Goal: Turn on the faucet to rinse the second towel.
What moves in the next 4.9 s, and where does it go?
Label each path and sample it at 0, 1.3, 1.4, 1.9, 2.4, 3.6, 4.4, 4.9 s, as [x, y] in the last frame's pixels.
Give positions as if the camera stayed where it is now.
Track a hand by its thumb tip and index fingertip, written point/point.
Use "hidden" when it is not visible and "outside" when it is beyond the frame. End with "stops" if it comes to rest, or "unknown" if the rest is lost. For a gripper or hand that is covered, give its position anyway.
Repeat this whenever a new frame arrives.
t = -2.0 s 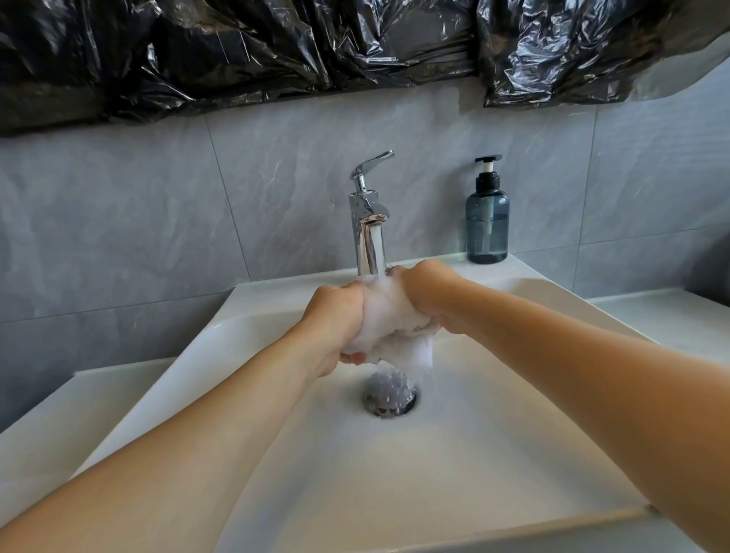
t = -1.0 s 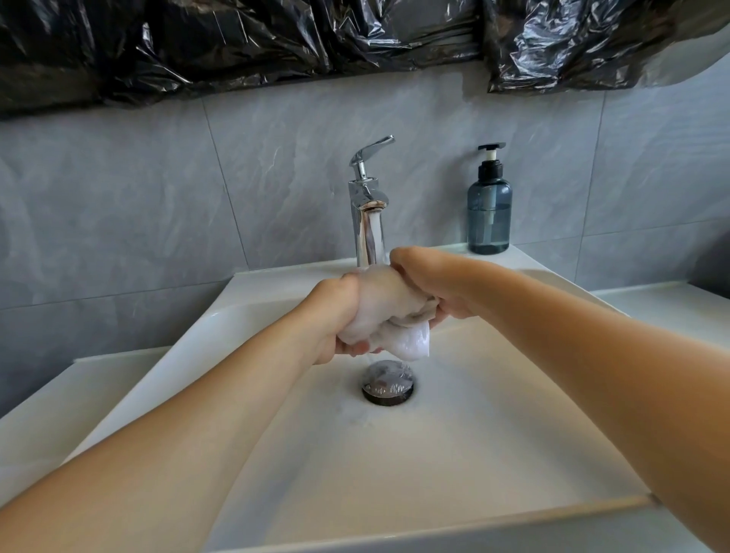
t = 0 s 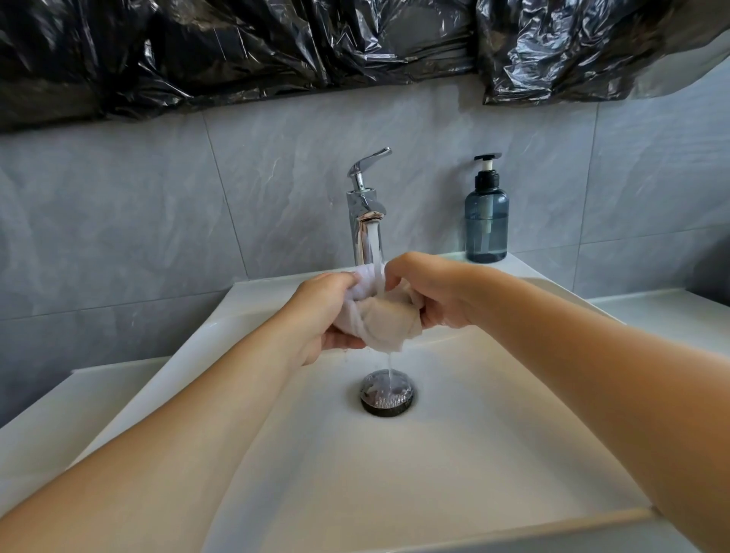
white towel: [382, 312] [388, 308] [382, 306] [389, 309] [390, 310] [394, 331] [392, 354] [389, 363]
left hand: [358, 273]/[364, 286] [370, 270]/[366, 290] [365, 266]/[360, 289] [361, 258]/[358, 295] [359, 262]/[357, 302] [360, 292]/[375, 326] [362, 318]/[371, 357] [362, 324]/[362, 364]
right hand: [392, 287]/[384, 295] [381, 256]/[378, 295] [372, 264]/[374, 292] [397, 252]/[396, 284] [398, 255]/[398, 285] [381, 273]/[408, 290] [374, 293]/[401, 314] [373, 305]/[401, 330]

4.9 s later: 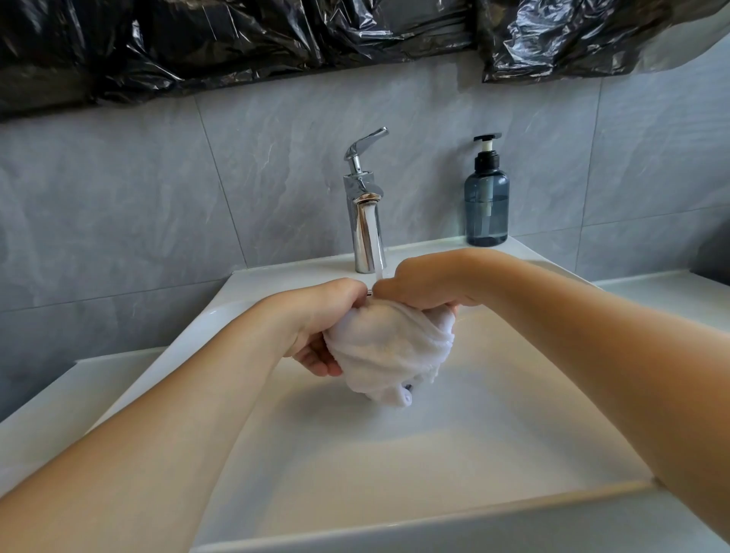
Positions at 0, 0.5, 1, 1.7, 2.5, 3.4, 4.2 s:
white towel: [389, 347] [413, 342] [399, 320] [380, 304] [386, 308] [389, 294] [377, 271]
left hand: [361, 308]/[361, 348] [379, 307]/[381, 347] [371, 294]/[386, 308] [351, 283]/[363, 276] [341, 292]/[356, 276] [372, 267]/[354, 251] [360, 284]/[356, 266]
right hand: [371, 288]/[401, 313] [389, 283]/[420, 303] [376, 269]/[397, 271] [365, 258]/[386, 270] [359, 265]/[390, 297] [395, 261]/[392, 302] [381, 243]/[365, 266]

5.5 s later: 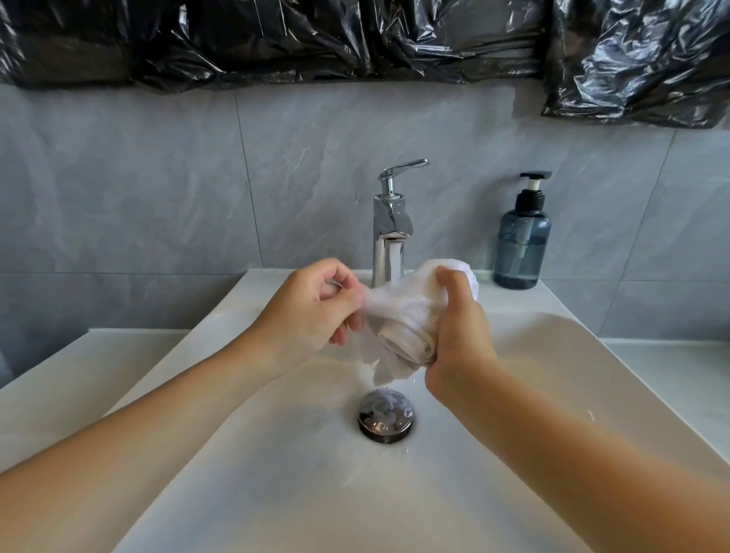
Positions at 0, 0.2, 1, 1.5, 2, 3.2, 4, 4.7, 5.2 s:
white towel: [411, 317] [410, 319] [413, 323] [396, 334] [391, 347] [376, 348] [383, 365] [391, 388] [386, 339]
left hand: [361, 292]/[355, 299] [360, 298]/[369, 291] [378, 320]/[362, 321] [373, 334]/[384, 323] [404, 383]/[386, 311] [353, 317]/[358, 298] [362, 398]/[371, 363] [365, 404]/[376, 372] [370, 348]/[367, 295]
right hand: [432, 274]/[419, 289] [435, 275]/[421, 287] [439, 269]/[418, 284] [427, 272]/[398, 296] [414, 304]/[410, 309] [390, 357]/[379, 334] [408, 397]/[393, 334] [414, 418]/[398, 354] [409, 376]/[391, 313]

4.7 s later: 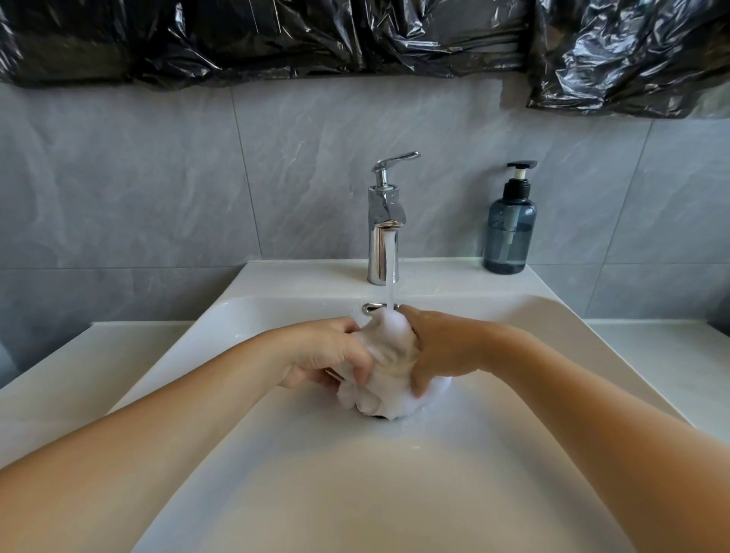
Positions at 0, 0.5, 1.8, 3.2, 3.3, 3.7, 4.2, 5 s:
white towel: [388, 367] [383, 322] [396, 326] [396, 329] [397, 329] [398, 330] [399, 333] [382, 341]
left hand: [365, 382]/[374, 353] [368, 329]/[364, 281] [389, 342]/[370, 308] [390, 310]/[383, 292] [390, 311]/[383, 292] [393, 316]/[386, 292] [411, 327]/[386, 300] [366, 332]/[343, 311]
right hand: [410, 393]/[395, 337] [405, 355]/[387, 298] [423, 348]/[388, 288] [423, 320]/[411, 282] [423, 321]/[410, 282] [424, 321]/[409, 282] [428, 319]/[409, 283] [412, 326]/[393, 277]

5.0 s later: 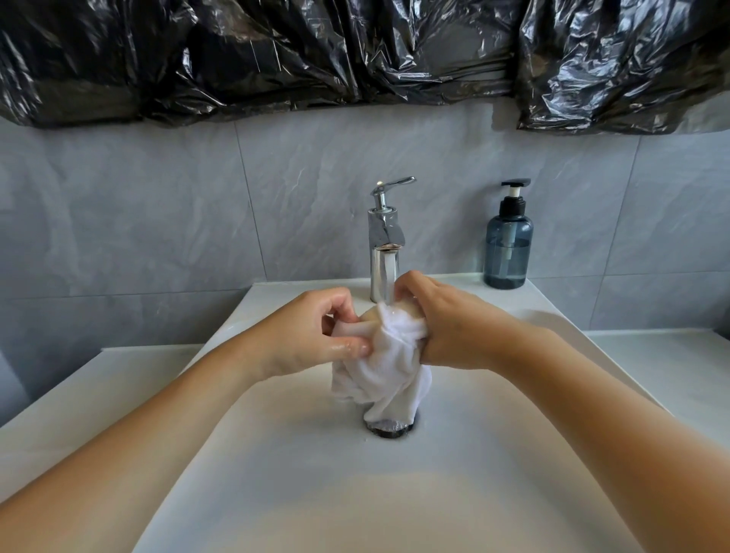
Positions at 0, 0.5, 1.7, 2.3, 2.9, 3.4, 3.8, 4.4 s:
white towel: [386, 361] [394, 361] [389, 358] [390, 357] [390, 359] [389, 349] [396, 341] [393, 343]
left hand: [370, 353]/[347, 333] [384, 362]/[353, 351] [379, 361]/[356, 353] [379, 362]/[348, 354] [379, 368]/[342, 354] [383, 361]/[354, 347] [371, 346]/[346, 344] [362, 335]/[350, 315]
right hand: [415, 345]/[395, 297] [412, 352]/[404, 304] [401, 345]/[389, 303] [403, 342]/[391, 305] [404, 349]/[389, 307] [399, 345]/[393, 296] [398, 357]/[390, 306] [398, 347]/[402, 299]

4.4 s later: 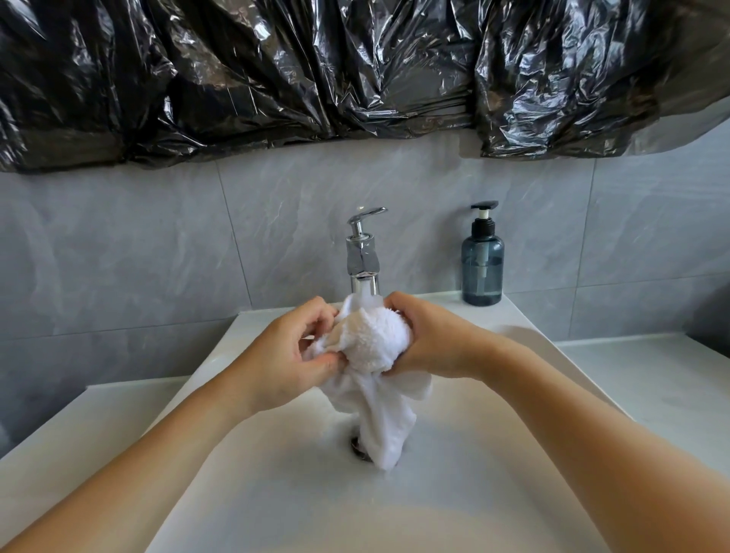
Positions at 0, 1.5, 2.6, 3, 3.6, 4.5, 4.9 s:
white towel: [372, 367] [381, 431] [385, 460] stops
left hand: [341, 362]/[328, 342] [340, 325]/[351, 319] [335, 418]/[353, 425] [362, 407]/[355, 396] [363, 396]/[361, 394] [365, 393]/[367, 392] [307, 293]/[323, 273]
right hand: [377, 371]/[379, 323] [390, 339]/[385, 349] [395, 402]/[361, 407] [393, 406]/[374, 390] [386, 405]/[395, 396] [391, 391]/[394, 394] [395, 340]/[379, 336]

